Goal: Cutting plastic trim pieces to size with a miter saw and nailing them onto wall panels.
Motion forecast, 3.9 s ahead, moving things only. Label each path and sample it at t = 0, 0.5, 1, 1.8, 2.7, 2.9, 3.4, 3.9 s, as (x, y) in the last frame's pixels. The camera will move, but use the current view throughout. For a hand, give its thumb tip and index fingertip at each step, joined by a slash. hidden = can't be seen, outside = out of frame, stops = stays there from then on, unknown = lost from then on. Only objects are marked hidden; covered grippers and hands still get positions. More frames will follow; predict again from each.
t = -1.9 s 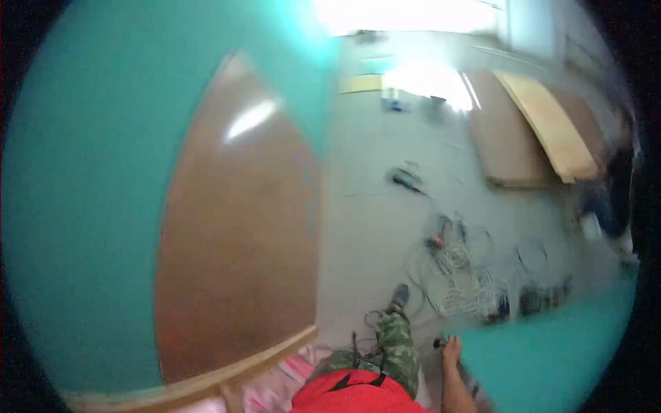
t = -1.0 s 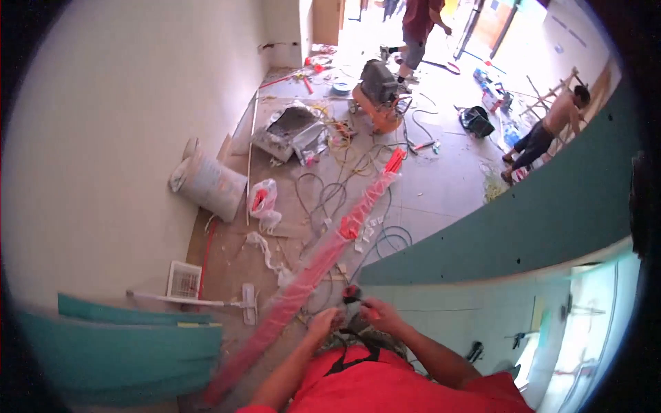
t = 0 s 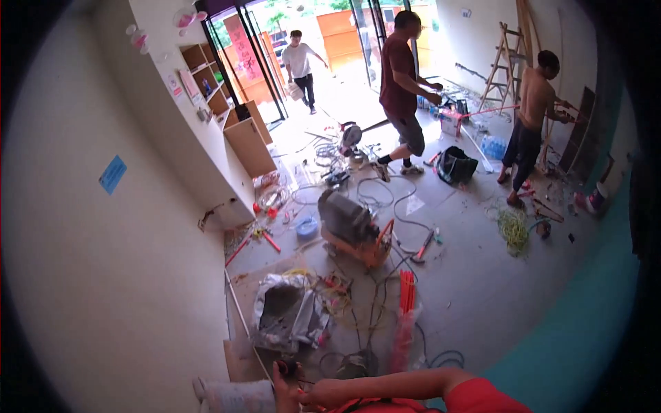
tape measure: (288, 369) (349, 241) (396, 223) (401, 168) hidden hidden hidden (400, 125)
left hand: (270, 365)/(285, 362) (337, 233)/(346, 233) (384, 215)/(392, 216) (408, 165)/(399, 173) (405, 125)/(401, 129) (399, 126)/(398, 132) (405, 109)/(405, 117) (399, 125)/(397, 129)
right hand: outside/(300, 403) (479, 270)/(477, 275) (516, 264)/(513, 272) (463, 170)/(464, 176) (437, 133)/(437, 136) (431, 129)/(432, 131) (417, 94)/(417, 95) (379, 118)/(381, 119)

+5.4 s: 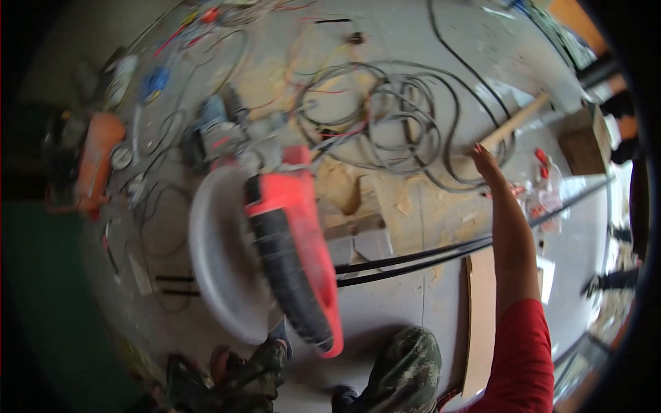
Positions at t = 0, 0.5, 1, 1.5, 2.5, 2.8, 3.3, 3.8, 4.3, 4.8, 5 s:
tape measure: (231, 362) (226, 376) hidden hidden (240, 328) (248, 344) (241, 361) (265, 359) (316, 346) (347, 283) (329, 268)
wooden strip: (513, 123) (489, 130) (498, 128) (479, 213) (274, 264) stops
black plastic trim strip: (387, 262) (387, 262) (387, 262) (387, 262) (387, 262) (310, 268) (275, 279) (279, 286) (279, 286) (308, 270) (302, 272)
red pencil: hidden hidden (463, 148) (455, 269) (239, 296) (341, 260) (305, 279) hidden hidden hidden hidden
left hand: (221, 358)/(221, 352) (224, 372)/(221, 366) (234, 342)/(239, 339) (229, 348)/(239, 350) (229, 314)/(236, 315) (240, 331)/(244, 332) (238, 350)/(246, 354) (259, 353)/(263, 343) (161, 312)/(165, 307) (156, 285)/(158, 282) (153, 290)/(156, 286)
right hand: (452, 152)/(454, 150) (443, 147)/(443, 147) (451, 142)/(452, 142) (429, 262)/(429, 264) (233, 307)/(238, 307) (339, 268)/(339, 253) (300, 275)/(300, 265) (263, 323)/(274, 318) (336, 322)/(340, 321) (399, 283)/(396, 269) (377, 265)/(385, 249)

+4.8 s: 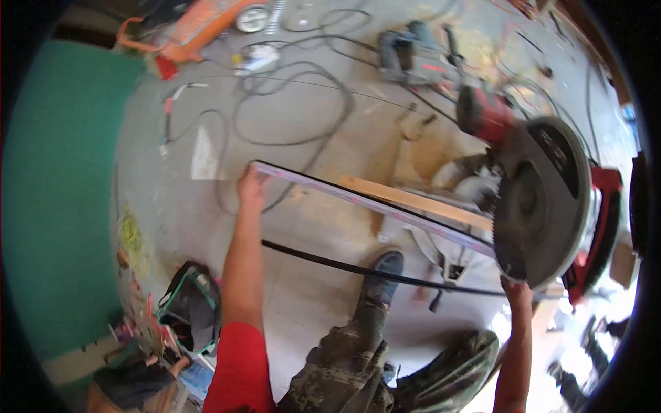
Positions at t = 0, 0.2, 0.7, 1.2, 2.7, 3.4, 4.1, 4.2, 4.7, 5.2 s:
tape measure: (498, 257) (469, 238) (454, 248) (499, 260) (468, 252) (451, 255) (473, 244) (470, 244) (492, 258) (465, 242)
black plastic trim strip: (454, 230) (437, 228) (440, 234) (488, 251) (447, 240) (434, 237) (451, 240) (451, 240) (439, 237) (462, 243)
left hand: (250, 166)/(253, 164) (239, 170)/(244, 168) (239, 174)/(243, 171) (225, 190)/(223, 180) (393, 229)/(396, 219) (361, 223)/(361, 218) (361, 226)/(366, 214) (406, 259)/(415, 245) (445, 270)/(453, 251) (454, 261)/(462, 249)
right hand: (505, 280)/(510, 267) (489, 256)/(499, 246) (483, 266)/(500, 246) (500, 263)/(509, 252) (459, 250)/(475, 242) (450, 253)/(464, 243) (482, 252)/(490, 241) (480, 256)/(491, 242) (492, 254)/(503, 238) (499, 257)/(509, 255)

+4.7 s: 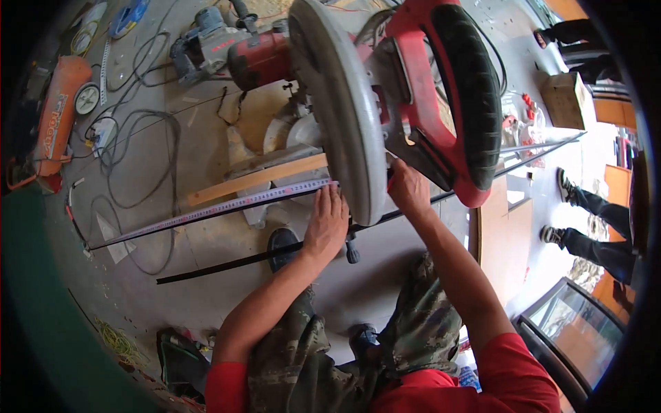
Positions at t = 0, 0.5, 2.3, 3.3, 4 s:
tape measure: (389, 180) (352, 179) hidden hidden hidden
black plastic trim strip: (310, 192) (341, 184) (467, 155) (509, 147) (504, 148)
left hand: (343, 217)/(342, 195) (348, 204)/(350, 187) (360, 184)/(359, 165) (356, 189)/(357, 176) (355, 186)/(352, 172)
right hand: (386, 176)/(390, 153) (400, 173)/(413, 165) (403, 186)/(401, 170) (387, 209)/(388, 191) (387, 207)/(387, 194)

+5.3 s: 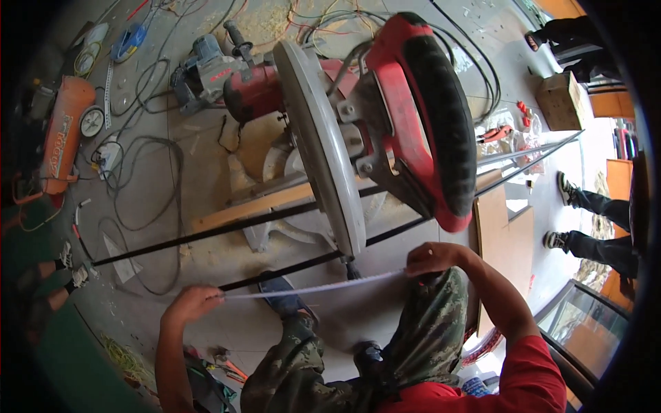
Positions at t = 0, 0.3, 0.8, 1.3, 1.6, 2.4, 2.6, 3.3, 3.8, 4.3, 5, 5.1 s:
tape measure: (423, 271) (436, 249) (443, 246) (369, 289) (384, 274) (384, 289) stops
wooden strip: (289, 195) (289, 195) (289, 195) (289, 195) (311, 185) (359, 171) (344, 174) (321, 194) (307, 206) (305, 202) stops
black plastic trim strip: (305, 209) (305, 209) (305, 209) (322, 208) (336, 196) (374, 176) (351, 177) (330, 194) (320, 198) (323, 198) (318, 191) (316, 192)
red pencil: hidden hidden (443, 214) (375, 254) (391, 255) hidden hidden hidden hidden hidden hidden hidden
left hand: (220, 300)/(219, 297) (242, 305)/(246, 310) (202, 301)/(201, 305) (280, 235)/(276, 221) (292, 211)/(291, 202) (240, 216)/(237, 209) (232, 217)/(228, 211) (243, 212)/(238, 208) (236, 213)/(231, 209) (234, 226)/(231, 218) (232, 208)/(221, 199) (233, 209)/(225, 200)
right hand: (408, 275)/(412, 272) (423, 278)/(424, 264) (440, 260)/(439, 234) (365, 296)/(368, 265) (374, 285)/(383, 264) (392, 170)/(382, 178) (380, 165)/(375, 172) (405, 153)/(403, 134) (388, 198)/(393, 169) (395, 192)/(400, 170) (486, 142)/(477, 149) (486, 102)/(463, 121)

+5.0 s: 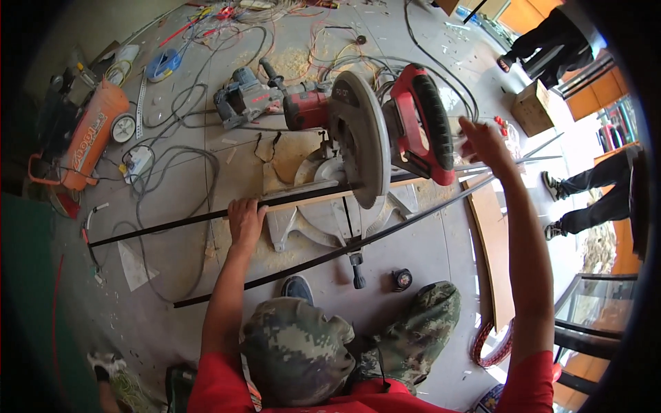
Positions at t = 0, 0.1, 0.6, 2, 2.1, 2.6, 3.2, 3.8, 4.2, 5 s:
red and gray miter saw: (370, 134) (370, 134) (364, 154) (366, 185) stops
left hand: (262, 210)/(253, 201) (262, 212)/(255, 204) (266, 211)/(262, 207) (265, 209)/(265, 204) stops
right hand: (458, 124)/(454, 135) (445, 89)/(437, 109) (437, 101)/(425, 129) (442, 188)/(425, 200) (441, 188)/(424, 201) (440, 189)/(423, 201) (441, 189)/(423, 199) (440, 192)/(422, 202) stops

